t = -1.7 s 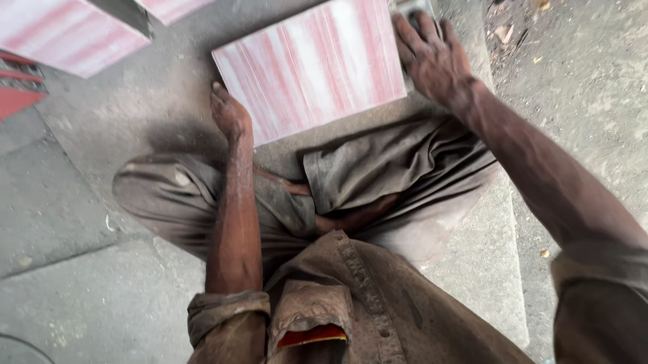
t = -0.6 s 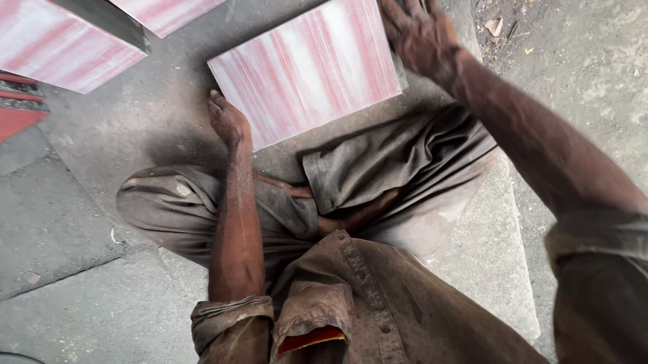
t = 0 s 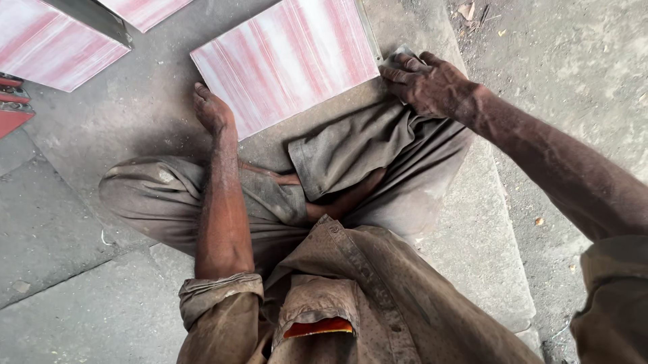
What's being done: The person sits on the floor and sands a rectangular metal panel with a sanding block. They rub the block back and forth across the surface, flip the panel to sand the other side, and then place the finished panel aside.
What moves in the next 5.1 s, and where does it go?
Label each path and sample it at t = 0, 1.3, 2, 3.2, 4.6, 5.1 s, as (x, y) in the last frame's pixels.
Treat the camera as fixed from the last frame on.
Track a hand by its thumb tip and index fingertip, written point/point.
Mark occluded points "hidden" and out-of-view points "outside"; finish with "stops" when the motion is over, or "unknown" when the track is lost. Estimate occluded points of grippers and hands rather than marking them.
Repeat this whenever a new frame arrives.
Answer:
pink-striped rectangular metal panel: (286, 59) (288, 52) (283, 71) (295, 51) outside (306, 7)
grey sanding pad: (402, 59) (407, 71) outside (396, 71) (213, 91) (221, 82)
left hand: (192, 76)/(199, 81) (191, 69)/(198, 76) (192, 78)/(197, 84) (202, 73)/(212, 78) (239, 79)/(241, 75) (242, 79)/(245, 73)
right hand: (416, 89)/(383, 78) (419, 93)/(386, 80) outside (385, 79)/(400, 43) (230, 137)/(191, 86) (244, 110)/(217, 56)

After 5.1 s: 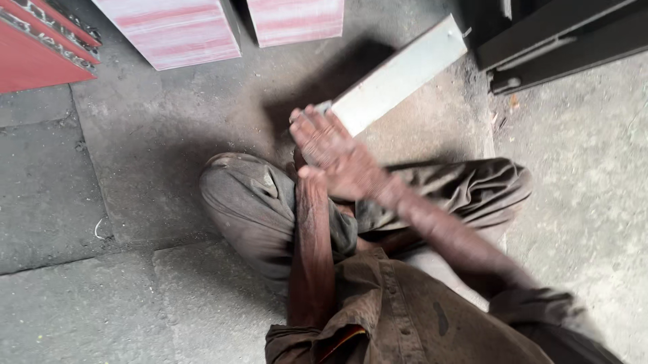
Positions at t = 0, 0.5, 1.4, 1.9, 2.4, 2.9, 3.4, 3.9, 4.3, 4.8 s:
pink-striped rectangular metal panel: (390, 81) (389, 77) (379, 82) (377, 89) (366, 91) (365, 93) (367, 89) (374, 88) (397, 74) (385, 86)
grey sanding pad: (318, 113) (349, 85) (380, 60) (441, 82) (415, 78) (389, 75) (410, 61) (390, 62) (373, 67) (358, 113)
left hand: (309, 115)/(318, 112) (309, 115)/(318, 111) (309, 117)/(314, 111) (307, 116)/(312, 114) (306, 115)/(311, 106) (302, 118)/(305, 115) (304, 116)/(306, 117) stops
right hand: (325, 141)/(327, 93) (340, 120)/(333, 84) (367, 103)/(379, 58) (398, 112)/(391, 78) (407, 103)/(413, 63) (373, 100)/(391, 57) (394, 77)/(411, 41) (361, 97)/(382, 55) (357, 98)/(365, 60) (353, 141)/(359, 102)

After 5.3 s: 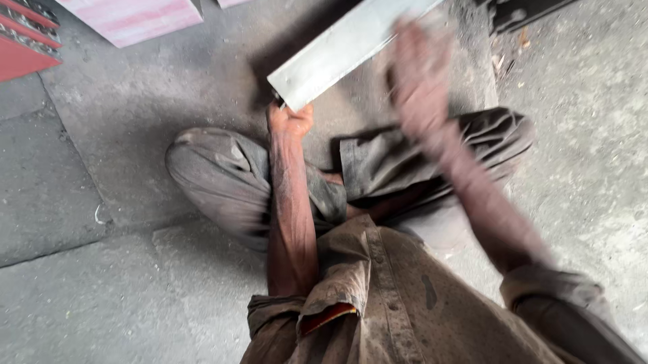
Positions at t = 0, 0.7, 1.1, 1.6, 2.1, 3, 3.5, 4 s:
pink-striped rectangular metal panel: (349, 42) (355, 40) (370, 32) (364, 33) (354, 35) (347, 37) (364, 32) (381, 36)
grey sanding pad: (403, 40) (318, 90) (300, 89) (302, 72) (438, 14) (446, 18) (297, 100) (500, 55)
left hand: (283, 81)/(286, 83) (287, 75)/(289, 71) (288, 74)/(290, 72) (302, 85)/(295, 76) (282, 78)/(286, 80) (281, 81)/(280, 86) (283, 76)/(290, 73) (272, 55)/(288, 48)
right hand: (413, 56)/(401, 24) (334, 121)/(324, 76) (312, 120)/(310, 76) (307, 114)/(308, 60) (414, 43)/outside (385, 32)/(427, 4) (301, 143)/(303, 87) (517, 53)/(525, 16)

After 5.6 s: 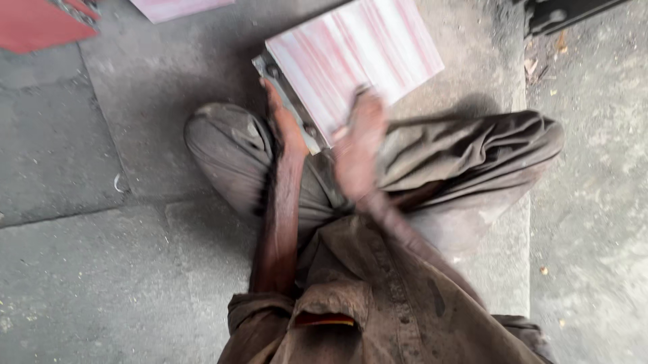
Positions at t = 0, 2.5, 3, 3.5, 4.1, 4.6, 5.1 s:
pink-striped rectangular metal panel: (352, 61) (354, 111) (351, 92) (354, 92) (370, 48) (383, 37) (380, 42)
grey sanding pad: (359, 99) (325, 131) (340, 126) (339, 121) (332, 114) (335, 109) (340, 106)
left hand: (263, 84)/(267, 72) (263, 94)/(262, 76) (259, 84)/(264, 67) (268, 88)/(258, 66) (293, 72)/(319, 58) (316, 65)/(337, 51) (318, 64)/(338, 49)
right hand: (349, 109)/(381, 81) (320, 151)/(347, 118) (331, 131)/(354, 102) (338, 138)/(363, 108) (323, 144)/(319, 93) (322, 143)/(322, 88) (328, 141)/(327, 86)

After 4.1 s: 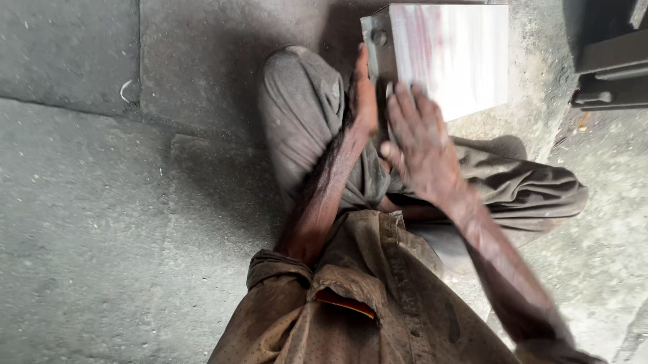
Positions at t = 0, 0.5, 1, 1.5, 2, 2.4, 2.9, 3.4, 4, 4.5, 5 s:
pink-striped rectangular metal panel: (440, 59) (458, 54) (456, 57) (452, 68) (446, 74) (447, 74) (443, 68) (487, 83) (514, 124) (539, 112) (575, 107)
grey sanding pad: (400, 106) (411, 102) (419, 101) (417, 113) (416, 127) (417, 130) (410, 122) (528, 163) (615, 94) (623, 106) (557, 191)
left hand: (359, 51)/(384, 48) (384, 53)/(402, 49) (389, 53)/(407, 48) (385, 70)/(395, 50) (380, 64)/(396, 56) (380, 70)/(391, 51) (376, 63)/(385, 51) (462, 44)/(473, 51) (522, 97)/(506, 99) (548, 74)/(539, 78) (597, 73)/(577, 48)
right hand: (379, 132)/(393, 81) (384, 131)/(403, 77) (392, 131)/(410, 77) (389, 145)/(407, 92) (383, 155)/(405, 99) (377, 158)/(404, 100) (385, 155)/(403, 101) (480, 200)/(513, 162) (533, 145)/(578, 100) (546, 151)/(593, 108) (498, 225)/(532, 188)

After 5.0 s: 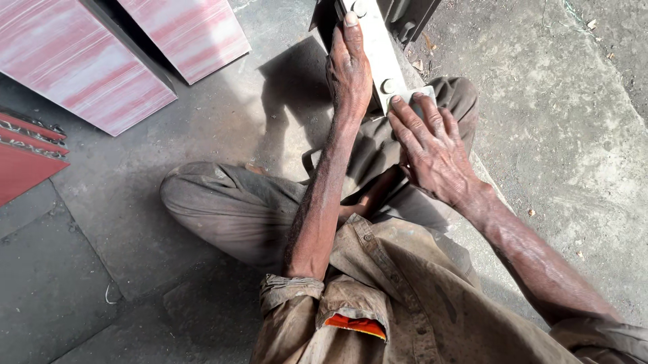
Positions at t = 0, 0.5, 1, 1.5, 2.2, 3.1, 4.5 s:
pink-striped rectangular metal panel: (375, 51) (386, 51) (389, 55) (393, 57) (386, 67) (382, 77) (374, 97)
grey sanding pad: (417, 101) (424, 105) (420, 73) (421, 77) outside (465, 88) (425, 145)
left hand: (352, 29)/(345, 24) (369, 25)/(375, 19) (379, 32)/(386, 33) (385, 29)/(393, 37) (377, 34)/(377, 44) (362, 59)/(374, 67) (353, 100)/(366, 102)
right hand: (416, 153)/(400, 114) (417, 153)/(404, 118) (412, 118)/(402, 76) (410, 108)/(399, 68) (429, 51)/(402, 13) (469, 100)/(466, 76) (435, 121)/(407, 100)

